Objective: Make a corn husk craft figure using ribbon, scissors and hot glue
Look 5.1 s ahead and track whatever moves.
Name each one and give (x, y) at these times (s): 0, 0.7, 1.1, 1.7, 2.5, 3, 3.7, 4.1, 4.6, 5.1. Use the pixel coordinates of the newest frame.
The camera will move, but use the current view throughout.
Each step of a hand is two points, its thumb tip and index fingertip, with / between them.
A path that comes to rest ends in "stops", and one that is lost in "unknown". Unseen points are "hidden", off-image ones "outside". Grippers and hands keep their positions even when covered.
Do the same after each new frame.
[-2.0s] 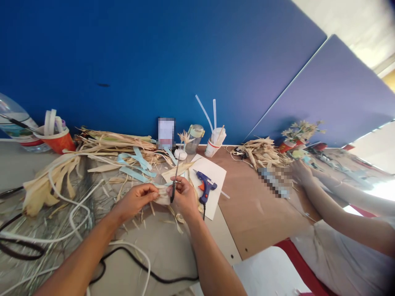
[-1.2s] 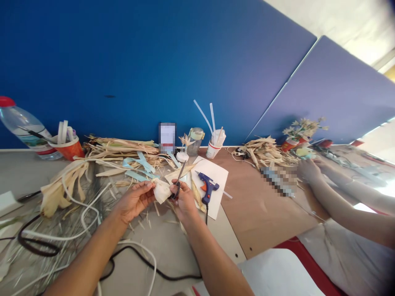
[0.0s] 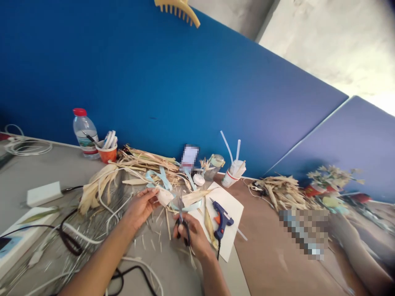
black-handled scissors: (181, 219) (175, 228) (173, 227) (172, 227) (173, 226) stops
left hand: (158, 191)/(156, 190) (158, 190)/(156, 191) (160, 192)/(159, 194) (163, 193)/(161, 196) stops
right hand: (178, 226)/(175, 220) (174, 241)/(169, 234) (171, 238)/(167, 232) (170, 238)/(166, 233) (172, 236)/(166, 230) (170, 235)/(166, 231) (169, 238)/(166, 231) (170, 236)/(168, 230) (169, 234)/(167, 227) (169, 234)/(167, 226)

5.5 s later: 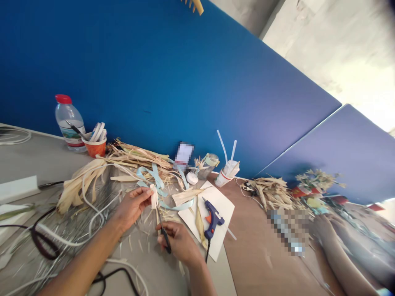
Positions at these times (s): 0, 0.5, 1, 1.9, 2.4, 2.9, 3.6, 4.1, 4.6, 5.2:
black-handled scissors: (162, 229) (163, 229) (164, 227) (166, 224) (165, 223) (165, 224) (165, 223) (167, 222) (171, 216) (172, 219)
small pale corn husk piece: (154, 197) (154, 196) (155, 195) (159, 196) (159, 196) (160, 197) (161, 201) (161, 208) (160, 204) (161, 197)
left hand: (153, 192)/(152, 194) (153, 191)/(152, 194) (153, 191)/(151, 194) (156, 194)/(154, 196) (154, 193)/(153, 195) (156, 194)/(154, 197) (157, 197)/(155, 200) (161, 202)/(159, 208) (159, 199)/(157, 203) (157, 195)/(155, 195)
right hand: (159, 239)/(155, 231) (160, 240)/(157, 232) (158, 238)/(157, 232) (164, 230)/(159, 229) (162, 232)/(157, 229) (164, 231)/(157, 230) (162, 231)/(157, 227) (161, 229)/(159, 226) (167, 223)/(165, 219) (165, 221)/(166, 214)

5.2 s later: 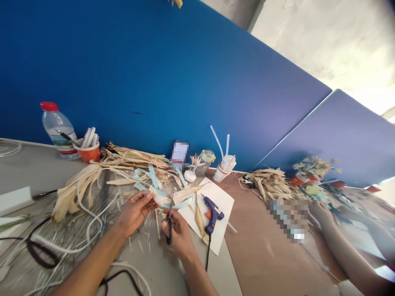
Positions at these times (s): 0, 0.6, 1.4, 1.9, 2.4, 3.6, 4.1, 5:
black-handled scissors: (170, 218) (163, 222) (161, 221) (162, 221) (162, 221) (165, 224) stops
right hand: (163, 221)/(164, 214) (156, 230)/(156, 224) (154, 228)/(155, 225) (155, 229)/(155, 225) (156, 228)/(156, 226) (161, 233)/(161, 232) (160, 237)/(160, 236) (160, 238)/(160, 236)

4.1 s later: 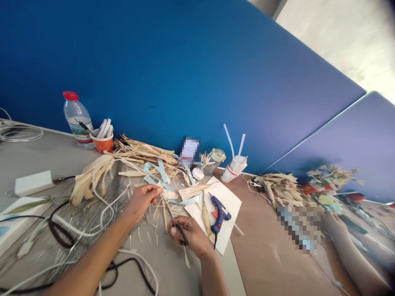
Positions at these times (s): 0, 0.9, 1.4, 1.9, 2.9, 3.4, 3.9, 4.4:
black-handled scissors: (173, 222) (174, 222) (174, 223) (175, 225) (180, 215) (178, 215) (169, 216) (176, 223)
left hand: (162, 189)/(162, 193) (164, 190)/(162, 195) (164, 191)/(162, 196) (164, 192)/(163, 196) (159, 185)/(157, 187) (160, 186)/(159, 188) (162, 190)/(161, 192) (163, 190)/(161, 191)
right hand: (169, 230)/(169, 230) (168, 231)/(169, 230) (169, 232)/(169, 231) (168, 235)/(168, 233) (176, 223)/(176, 214) (178, 223)/(182, 202) (171, 227)/(174, 206) (177, 200)/(175, 186)

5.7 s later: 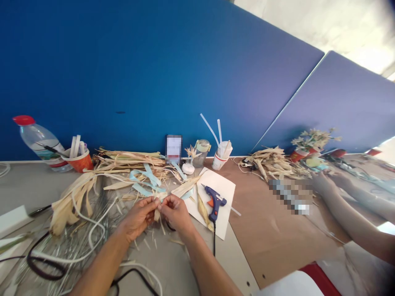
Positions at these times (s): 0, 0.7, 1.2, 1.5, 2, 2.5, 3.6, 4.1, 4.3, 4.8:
small pale corn husk piece: (158, 210) (159, 210) (157, 209) (157, 209) (158, 210) (157, 207) (162, 203) (162, 208) (162, 208) (168, 205)
left hand: (161, 200)/(159, 204) (162, 200)/(159, 205) (161, 199)/(158, 204) (162, 200)/(158, 205) (163, 201)/(159, 205) (158, 198)/(153, 204) (162, 199)/(158, 204) (163, 202)/(160, 207) (164, 203)/(160, 207) (166, 209)/(160, 213)
right hand: (159, 206)/(164, 207) (161, 209)/(163, 211) (161, 205)/(164, 207) (162, 206)/(164, 208) (163, 207)/(164, 210) (161, 211)/(162, 214) (164, 202)/(166, 206) (162, 203)/(165, 207) (162, 201)/(164, 207) (173, 193)/(176, 201)

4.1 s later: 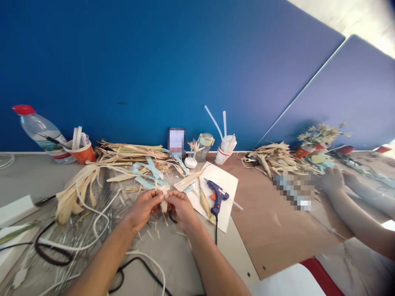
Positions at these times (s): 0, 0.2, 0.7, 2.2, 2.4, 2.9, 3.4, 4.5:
small pale corn husk piece: (164, 201) (165, 200) (171, 198) (167, 188) (165, 188) (164, 189) (167, 190) (168, 193)
right hand: (165, 196)/(167, 200) (165, 194)/(167, 199) (175, 186)/(178, 195) (167, 195)/(169, 197) (163, 197)/(167, 201) (166, 199)/(169, 201) (182, 187)/(186, 192) (170, 191)/(171, 197)

